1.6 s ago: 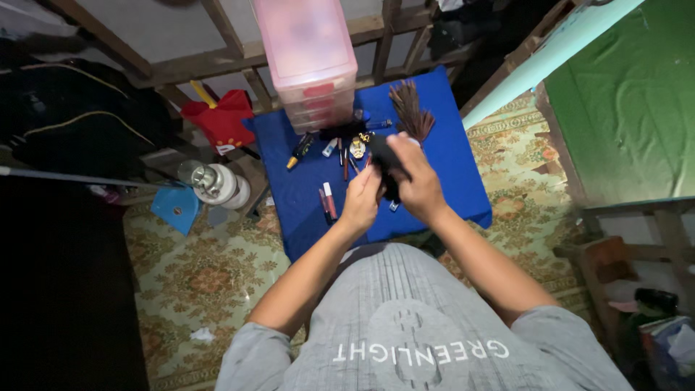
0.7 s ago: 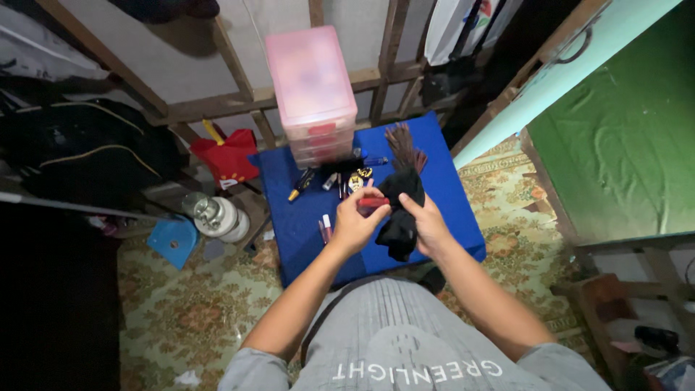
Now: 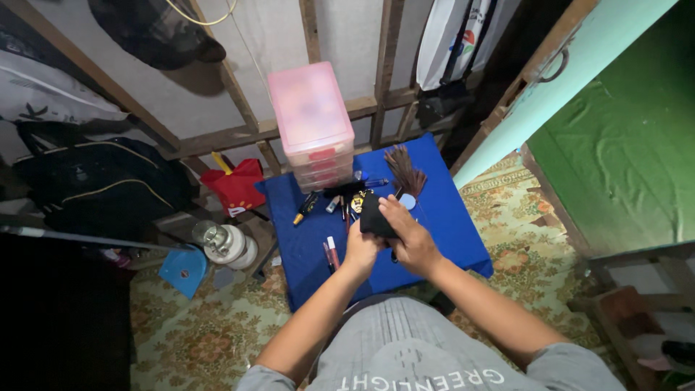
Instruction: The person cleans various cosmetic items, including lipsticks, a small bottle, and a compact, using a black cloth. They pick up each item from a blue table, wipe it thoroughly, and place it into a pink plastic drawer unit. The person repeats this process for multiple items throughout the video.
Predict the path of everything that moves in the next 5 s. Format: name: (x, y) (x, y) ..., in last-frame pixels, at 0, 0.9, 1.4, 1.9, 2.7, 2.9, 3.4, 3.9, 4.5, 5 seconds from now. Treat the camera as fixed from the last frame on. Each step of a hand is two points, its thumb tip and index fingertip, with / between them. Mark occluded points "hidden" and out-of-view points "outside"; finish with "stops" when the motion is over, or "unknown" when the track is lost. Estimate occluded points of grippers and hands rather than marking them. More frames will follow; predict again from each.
black cloth: (376, 217) (413, 195) (399, 222) (412, 202) (391, 218) (399, 208) (390, 225) (408, 211) (400, 219) (402, 221)
red lip gloss tube with black cap: hidden (404, 227) (403, 228) (402, 229) (395, 227) (393, 226) (395, 230) (397, 234) (385, 232) (376, 230)
left hand: (381, 222)/(385, 219) (406, 239)/(406, 215) (385, 222)/(397, 219) (395, 228)/(405, 214) (383, 222)/(396, 220) (385, 225)/(396, 216) (384, 235)/(396, 231) (395, 240)/(398, 226) (394, 240)/(399, 234) (392, 240)/(399, 235)
right hand: (396, 233)/(383, 207) (421, 197)/(425, 182) (408, 237)/(401, 211) (413, 208)/(415, 190) (406, 229)/(396, 203) (403, 212)/(403, 191) (404, 232)/(393, 205) (413, 215)/(413, 194) (403, 217)/(403, 203) (409, 225)/(404, 205)

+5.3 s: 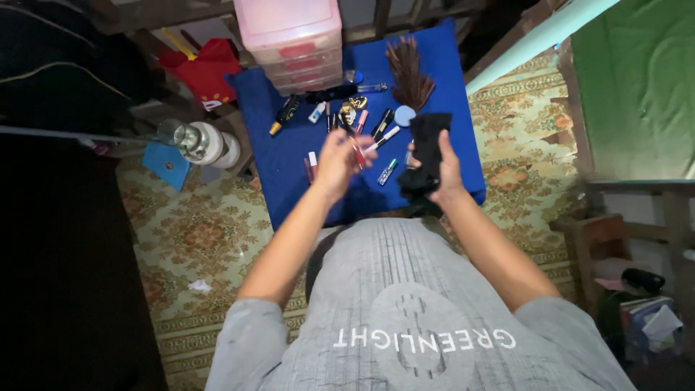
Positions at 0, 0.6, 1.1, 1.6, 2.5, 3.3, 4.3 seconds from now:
black cloth: (426, 155) (448, 200) (436, 198) (427, 198) (433, 195) (451, 207) (408, 133)
red lip gloss tube with black cap: (356, 150) (296, 81) (304, 100) (307, 86) hidden hidden hidden
white cosmetic pen with dark band: (382, 140) (382, 140) (382, 140) (382, 140) (382, 140) (382, 134) (435, 125)
translucent drawer with pink handle, holding lipsticks: (303, 65) (301, 72) (304, 84) (314, 98) (318, 90) (304, 60) (304, 60)
left hand: (352, 140)/(351, 135) (291, 79)/(294, 78) (298, 97)/(300, 89) (310, 95)/(302, 94) (318, 98)/(318, 95) (371, 156)/(367, 147) (399, 153)/(412, 155)
right hand: (445, 133)/(417, 136) (456, 195)/(444, 185) (439, 195)/(432, 187) (431, 194)/(424, 184) (438, 194)/(428, 182) (456, 208)/(448, 201) (418, 162)/(421, 131)

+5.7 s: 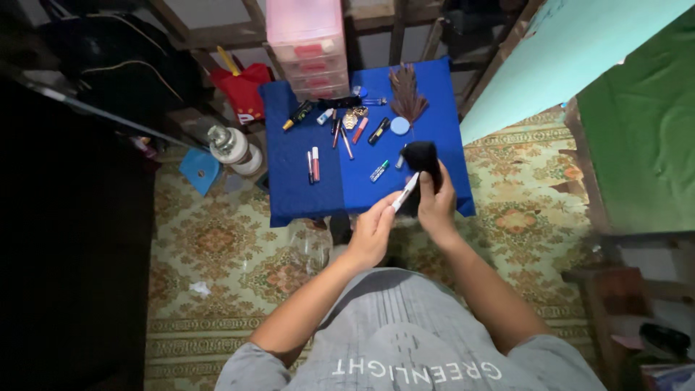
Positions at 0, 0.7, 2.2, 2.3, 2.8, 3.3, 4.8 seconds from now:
black cloth: (420, 165) (389, 173) (388, 178) (409, 169) (396, 177) (390, 184) (414, 168)
white cosmetic pen with dark band: (405, 192) (407, 163) (386, 195) (394, 187) (386, 192) (399, 181) (399, 200)
left hand: (392, 209)/(400, 195) (386, 185)/(392, 193) (379, 190)/(390, 187) (386, 193)/(397, 186) (379, 185)/(391, 181) (385, 187)/(396, 184) (402, 213)/(402, 188)
right hand: (422, 173)/(424, 158) (399, 190)/(398, 165) (399, 190)/(399, 165) (412, 170)/(418, 149) (401, 180)/(406, 155) (405, 194)/(398, 172) (425, 162)/(417, 163)

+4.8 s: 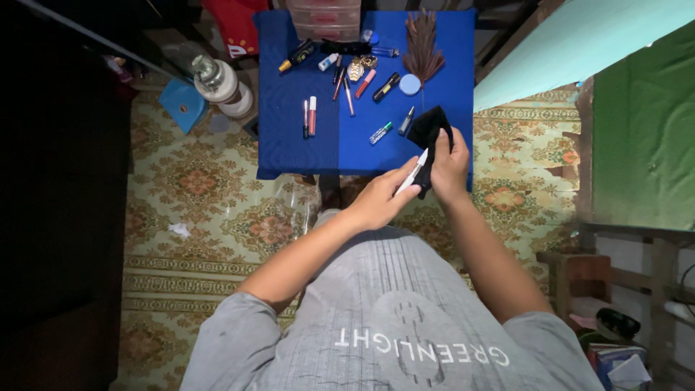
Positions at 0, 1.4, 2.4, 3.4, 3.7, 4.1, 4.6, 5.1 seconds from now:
black cloth: (429, 136) (455, 140) (440, 129) (429, 141) (417, 176) (456, 140) (412, 149) (436, 135)
white cosmetic pen with dark band: (413, 173) (423, 156) (418, 159) (413, 163) (404, 151) (420, 141) (403, 166) (418, 157)
left hand: (412, 186)/(414, 159) (408, 172)/(412, 148) (416, 169)/(421, 145) (408, 173)/(409, 159) (407, 161)/(406, 151) (391, 151)/(404, 142) (402, 162)/(411, 154) (407, 166)/(418, 156)
right hand: (442, 132)/(433, 131) (457, 142)/(469, 126) (442, 134)/(449, 117) (432, 134)/(436, 123) (418, 152)/(409, 144) (457, 137)/(475, 114) (426, 157)/(421, 133) (447, 129)/(447, 118)

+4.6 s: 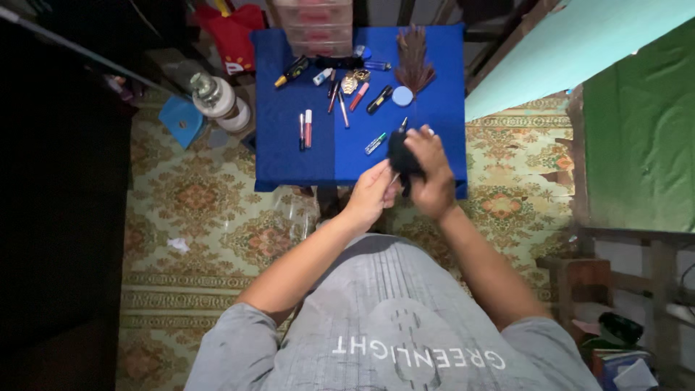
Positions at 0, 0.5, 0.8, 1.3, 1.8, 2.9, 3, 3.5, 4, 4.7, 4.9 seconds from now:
black cloth: (402, 156) (426, 142) (408, 149) (414, 134) (442, 128) (432, 131) (449, 134) (405, 151) (412, 153) (411, 145) (432, 138)
white cosmetic pen with dark band: (394, 174) (409, 164) (393, 164) (393, 156) (416, 146) (408, 166) (410, 145) (404, 150) (397, 146) (400, 162) (412, 166)
left hand: (393, 169)/(402, 162) (398, 174)/(409, 163) (389, 156)/(399, 149) (383, 150)/(398, 142) (398, 166)/(406, 140) (406, 174)/(411, 147) (395, 160)/(403, 140) (392, 152)/(399, 159) (390, 146)/(403, 141) (396, 159)/(407, 153) (409, 179)/(413, 156)
right hand: (416, 164)/(410, 141) (437, 136)/(436, 125) (418, 165)/(416, 138) (417, 139)/(428, 111) (458, 124)/(456, 112) (440, 127)/(444, 113) (461, 127)/(463, 113) (417, 163)/(412, 136) (412, 163)/(425, 130) (414, 154)/(420, 129) (437, 131)/(448, 117)

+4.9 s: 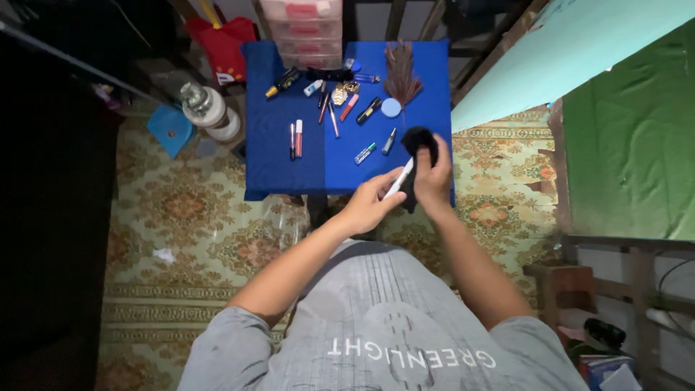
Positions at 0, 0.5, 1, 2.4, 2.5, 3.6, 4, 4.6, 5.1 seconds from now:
black cloth: (418, 152) (383, 166) (424, 166) (390, 162) (392, 157) (412, 157) (409, 159) (421, 138) (407, 141)
white cosmetic pen with dark band: (400, 179) (401, 177) (402, 175) (382, 178) (384, 175) (318, 118) (284, 3) (279, 24) (293, 40)
translucent drawer with pink handle, holding toiletries: (301, 11) (301, 11) (301, 11) (301, 11) (301, 11) (301, 11) outside (290, 23) (298, 43)
left hand: (397, 192)/(400, 169) (381, 171)/(391, 170) (398, 190)/(397, 178) (374, 179)/(383, 183) (374, 180)/(382, 184) (318, 122)/(327, 121) (289, 9)/(289, 4) (282, 27)/(284, 23) (293, 32)/(287, 26)
right hand: (423, 145)/(432, 133) (400, 185)/(392, 155) (438, 153)/(426, 140) (402, 180)/(394, 149) (403, 170)/(402, 139) (417, 139)/(401, 136) (414, 149)/(406, 142) (425, 134)/(430, 127) (414, 133)/(412, 128)

